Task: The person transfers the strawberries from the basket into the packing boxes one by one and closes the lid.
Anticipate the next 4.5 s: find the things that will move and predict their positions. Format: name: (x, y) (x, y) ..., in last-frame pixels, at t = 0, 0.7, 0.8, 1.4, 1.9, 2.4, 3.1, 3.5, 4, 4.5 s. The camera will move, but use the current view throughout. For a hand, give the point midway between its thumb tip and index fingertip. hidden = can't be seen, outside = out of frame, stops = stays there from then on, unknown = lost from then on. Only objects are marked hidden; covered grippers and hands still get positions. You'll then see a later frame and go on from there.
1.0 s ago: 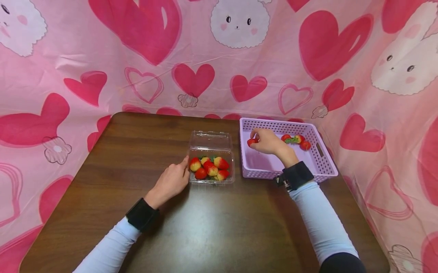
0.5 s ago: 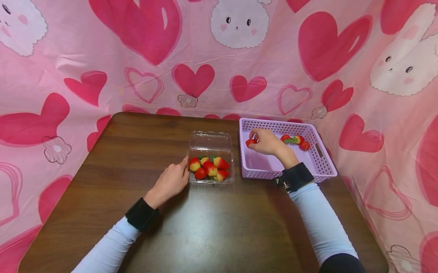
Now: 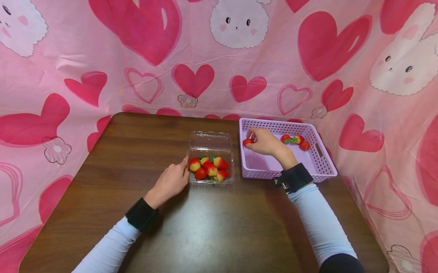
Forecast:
red strawberry: (247, 143) (240, 145) (239, 145) (234, 149) (229, 154) (225, 158) (223, 162) stops
right hand: (247, 143) (239, 147) (238, 147) (232, 151) (227, 155) (222, 160) (220, 163) stops

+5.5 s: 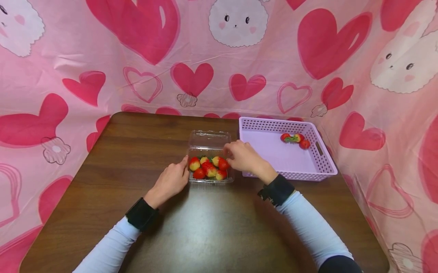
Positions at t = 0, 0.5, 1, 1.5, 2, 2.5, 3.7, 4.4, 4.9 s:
red strawberry: (285, 137) (285, 137) (285, 137) hidden hidden hidden hidden hidden (279, 146)
right hand: (226, 158) (231, 151) (244, 140) (263, 132) (276, 131) (281, 132) (281, 135) (280, 139) (279, 145)

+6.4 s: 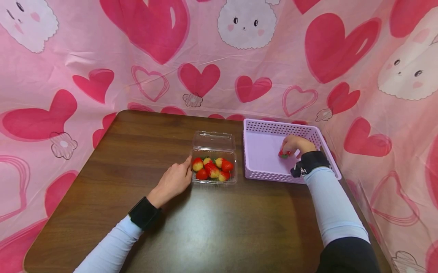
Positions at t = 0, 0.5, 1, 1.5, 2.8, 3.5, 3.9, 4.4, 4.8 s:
red strawberry: (283, 154) (282, 154) (281, 154) (281, 151) (272, 149) (265, 149) (262, 148) (258, 148) (254, 146)
right hand: (283, 152) (282, 153) (282, 154) (283, 151) (271, 149) (266, 149) (262, 148) (258, 148) (253, 148)

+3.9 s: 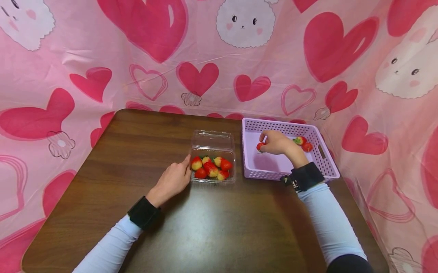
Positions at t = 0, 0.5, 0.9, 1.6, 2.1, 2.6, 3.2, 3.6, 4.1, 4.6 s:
red strawberry: (261, 147) (257, 147) (253, 145) (243, 149) (236, 152) (232, 157) (226, 166) (224, 169) (223, 172) (222, 172)
right hand: (261, 147) (257, 147) (253, 146) (242, 149) (236, 153) (230, 158) (224, 167) (222, 170) (221, 173) (224, 175)

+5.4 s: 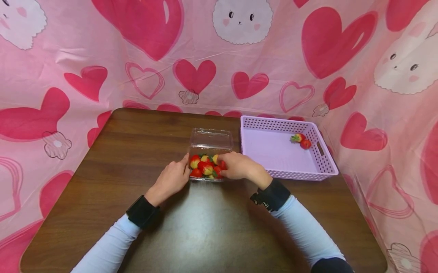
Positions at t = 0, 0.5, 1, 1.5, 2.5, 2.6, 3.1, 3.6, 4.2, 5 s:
right hand: (218, 172) (220, 172) (221, 170) (223, 168) (221, 163) (223, 162) (238, 148) (261, 137) (284, 138) (299, 144)

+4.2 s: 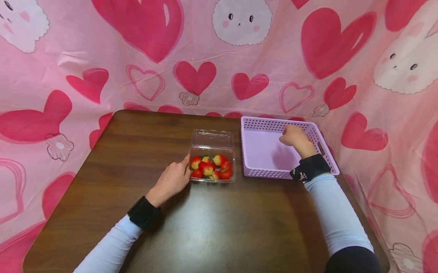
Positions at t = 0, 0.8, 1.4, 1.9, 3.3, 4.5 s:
red strawberry: hidden hidden hidden (304, 151) (295, 160) (283, 159)
right hand: (284, 138) (299, 144) (301, 145) (303, 148) (291, 157) (280, 157)

